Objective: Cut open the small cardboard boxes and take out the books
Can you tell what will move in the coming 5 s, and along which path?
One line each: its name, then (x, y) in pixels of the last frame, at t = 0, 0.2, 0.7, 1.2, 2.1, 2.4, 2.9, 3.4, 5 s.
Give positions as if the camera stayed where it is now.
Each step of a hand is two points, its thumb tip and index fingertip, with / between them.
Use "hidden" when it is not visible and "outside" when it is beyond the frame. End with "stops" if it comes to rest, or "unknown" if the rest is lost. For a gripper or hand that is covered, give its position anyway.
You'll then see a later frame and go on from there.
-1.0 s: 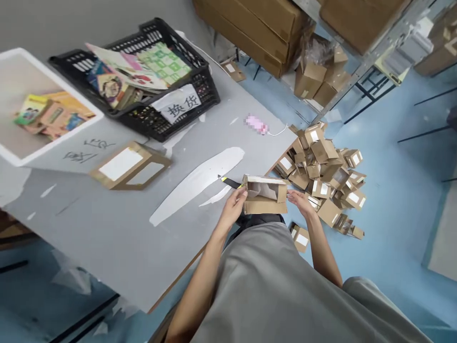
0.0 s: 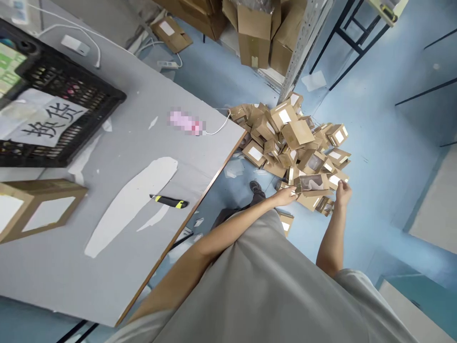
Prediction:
opened small cardboard box with plastic wrap: (313, 186) (300, 192) hidden hidden hidden hidden hidden hidden hidden
small taped cardboard box with white labels: hidden hidden hidden hidden hidden (203, 296) (203, 296) (203, 296) (215, 296)
right hand: (338, 180)/(336, 180) (313, 169)/(311, 170) (190, 174)/(199, 170) (22, 311)/(66, 279) outside outside outside outside (213, 285)/(215, 282)

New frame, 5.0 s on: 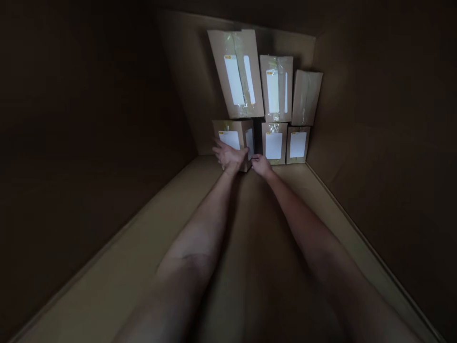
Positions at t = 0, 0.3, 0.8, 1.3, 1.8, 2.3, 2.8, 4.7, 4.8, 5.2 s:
small taped cardboard box with white labels: (234, 143) (229, 161) hidden hidden outside (425, 340) (418, 342) stops
larger taped cardboard box with two white label strips: (236, 74) (236, 74) (236, 74) (236, 74) (236, 74) (236, 74) (236, 74) (235, 84) (234, 94) (202, 130)
left hand: (247, 151)/(214, 139) (244, 167)/(196, 152) unknown
right hand: (254, 161)/(250, 158) (264, 168)/(259, 163) outside unknown

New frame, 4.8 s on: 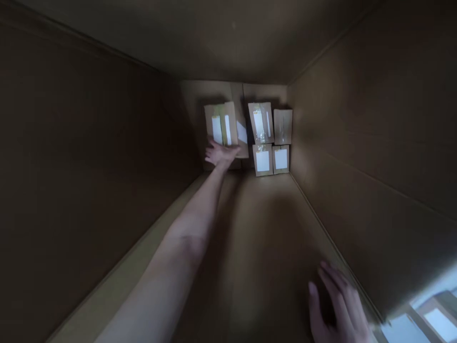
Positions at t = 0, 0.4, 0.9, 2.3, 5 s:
larger taped cardboard box with two white label strips: (226, 129) (201, 163) hidden outside hidden
small taped cardboard box with white labels: (263, 160) (263, 160) hidden hidden (240, 160)
left hand: (239, 151)/(208, 140) (212, 195)/(173, 178) unknown
right hand: (314, 283)/(314, 271) (315, 272)/(313, 256) outside outside (248, 169)/(244, 167)

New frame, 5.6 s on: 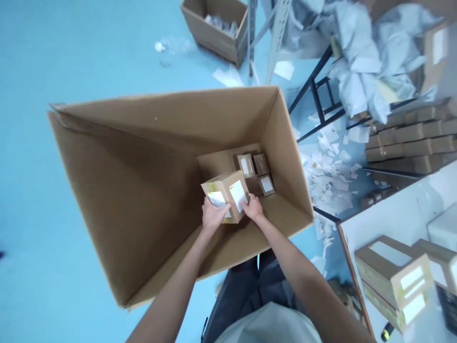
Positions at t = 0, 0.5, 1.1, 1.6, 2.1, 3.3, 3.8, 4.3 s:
small taped cardboard box with white labels: (408, 309) (408, 309) (413, 303) (396, 291) (424, 296) (421, 281) stops
larger taped cardboard box with two white label strips: (393, 276) (393, 276) (393, 276) (391, 266) (419, 270) (427, 265) (427, 265) (414, 258)
small taped cardboard box with white labels: (227, 196) (312, 211) (393, 249) (377, 238) hidden (400, 230) (400, 230) (396, 230)
smallest cardboard box with white labels: (439, 267) (439, 267) (439, 267) (439, 267) (439, 267) (433, 259) (437, 302) hidden
right hand: (243, 202)/(248, 194) (321, 253)/(329, 231) (406, 325)/(398, 314) (396, 304)/(384, 293) (420, 305)/(409, 298) (419, 268)/(430, 254) (417, 296)/(429, 305) unknown

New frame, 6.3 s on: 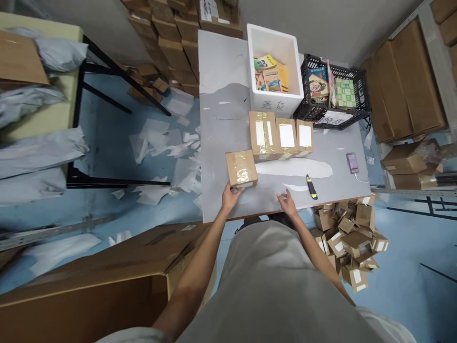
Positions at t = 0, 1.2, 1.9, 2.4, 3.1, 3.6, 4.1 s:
small taped cardboard box with white labels: (241, 169) (278, 188) (282, 188) (280, 189) (289, 187) (283, 190) (282, 189)
left hand: (243, 188)/(236, 180) (260, 190)/(258, 188) (271, 196)/(262, 191) (268, 196)/(261, 192) (271, 191)/(264, 188) (266, 195)/(264, 191) (274, 205)/(267, 197)

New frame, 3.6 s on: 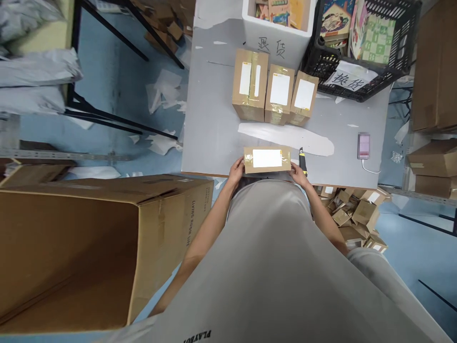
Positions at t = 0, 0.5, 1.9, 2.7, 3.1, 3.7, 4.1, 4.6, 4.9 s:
small taped cardboard box with white labels: (267, 160) (264, 157) (255, 154) (255, 159) (268, 159) (271, 156) (248, 159) stops
left hand: (246, 160)/(247, 157) (250, 171)/(247, 163) unknown
right hand: (287, 168)/(285, 161) (281, 166)/(281, 160) (277, 154)/(278, 153) (275, 156)/(279, 158) (270, 161)/(275, 152) (280, 155)/(283, 154) (260, 158)/(264, 159) (260, 159)/(264, 159) (267, 164)/(269, 165)

